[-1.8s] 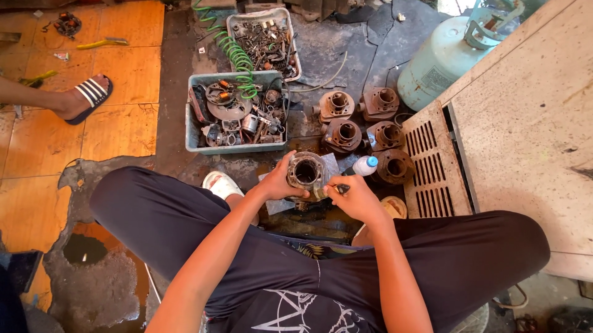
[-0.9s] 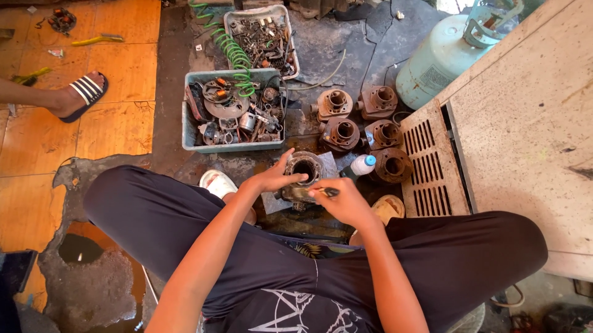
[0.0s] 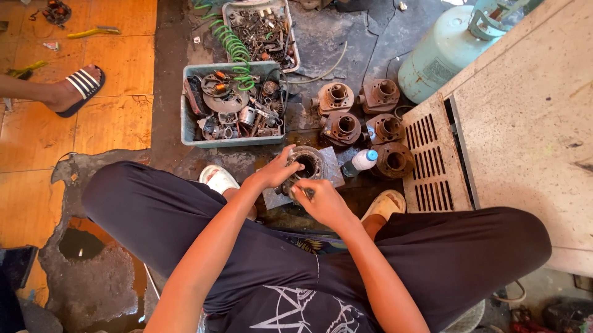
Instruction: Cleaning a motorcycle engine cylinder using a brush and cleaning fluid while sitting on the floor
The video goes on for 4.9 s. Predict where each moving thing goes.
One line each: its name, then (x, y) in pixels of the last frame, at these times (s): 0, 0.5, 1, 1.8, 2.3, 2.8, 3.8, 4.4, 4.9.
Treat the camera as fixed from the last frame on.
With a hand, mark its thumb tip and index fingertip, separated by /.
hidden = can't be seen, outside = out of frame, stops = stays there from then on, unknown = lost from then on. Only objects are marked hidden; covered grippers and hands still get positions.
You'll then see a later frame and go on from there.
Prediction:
small cleaning brush with black-tipped handle: (300, 191) (321, 190) (314, 204) (328, 199) (345, 178) (347, 183) (352, 165) (354, 162) (324, 128)
left hand: (303, 166)/(294, 145) (302, 165)/(294, 146) (301, 165)/(293, 145) (302, 164)/(293, 144) (300, 164)/(293, 144) (299, 165)/(292, 146) (301, 164)/(293, 145) (303, 164)/(293, 145) (311, 167)/(278, 158)
right hand: (298, 188)/(293, 195) (319, 189)/(317, 194) (313, 206)/(309, 204) (329, 194)/(326, 196) (344, 179)/(339, 176) (350, 173)/(345, 183) (359, 160)/(350, 161) (360, 158)/(352, 158) (323, 116)/(320, 128)

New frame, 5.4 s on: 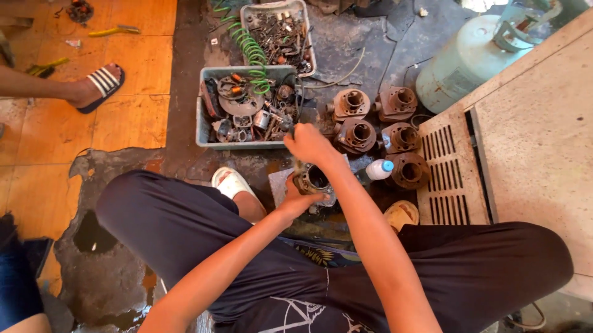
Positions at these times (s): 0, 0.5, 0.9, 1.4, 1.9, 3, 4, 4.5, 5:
small cleaning brush with black-tipped handle: (296, 151) (307, 155) (302, 175) (316, 198) (333, 152) (336, 164) (350, 184) (352, 178) (348, 184)
left hand: (326, 188)/(295, 171) (325, 213)/(291, 172) (286, 189)/(294, 173) (299, 165)/(294, 171) (316, 184)/(286, 169) (314, 184)/(291, 165) (313, 175)/(291, 162) (307, 169)/(295, 155) (305, 167)/(296, 156)
right hand: (289, 134)/(294, 145) (300, 142)/(304, 151) (299, 165)/(308, 181) (309, 191)/(316, 209) (329, 141)/(333, 155) (332, 163)/(328, 166) (349, 181)/(345, 187) (349, 171)/(346, 180) (346, 180)/(342, 187)

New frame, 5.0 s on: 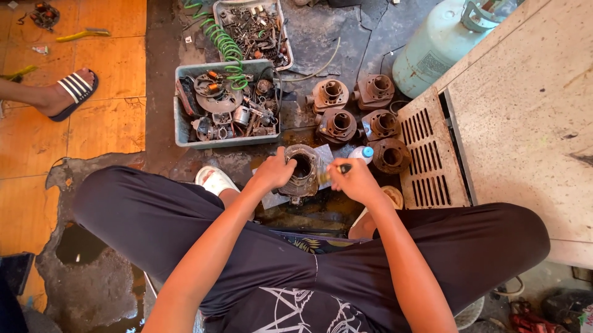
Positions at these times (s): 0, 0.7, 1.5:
small cleaning brush with black-tipped handle: (333, 173) (308, 187) (325, 195)
right hand: (331, 169)/(327, 176) (306, 190)/(302, 194) (326, 199)/(320, 188)

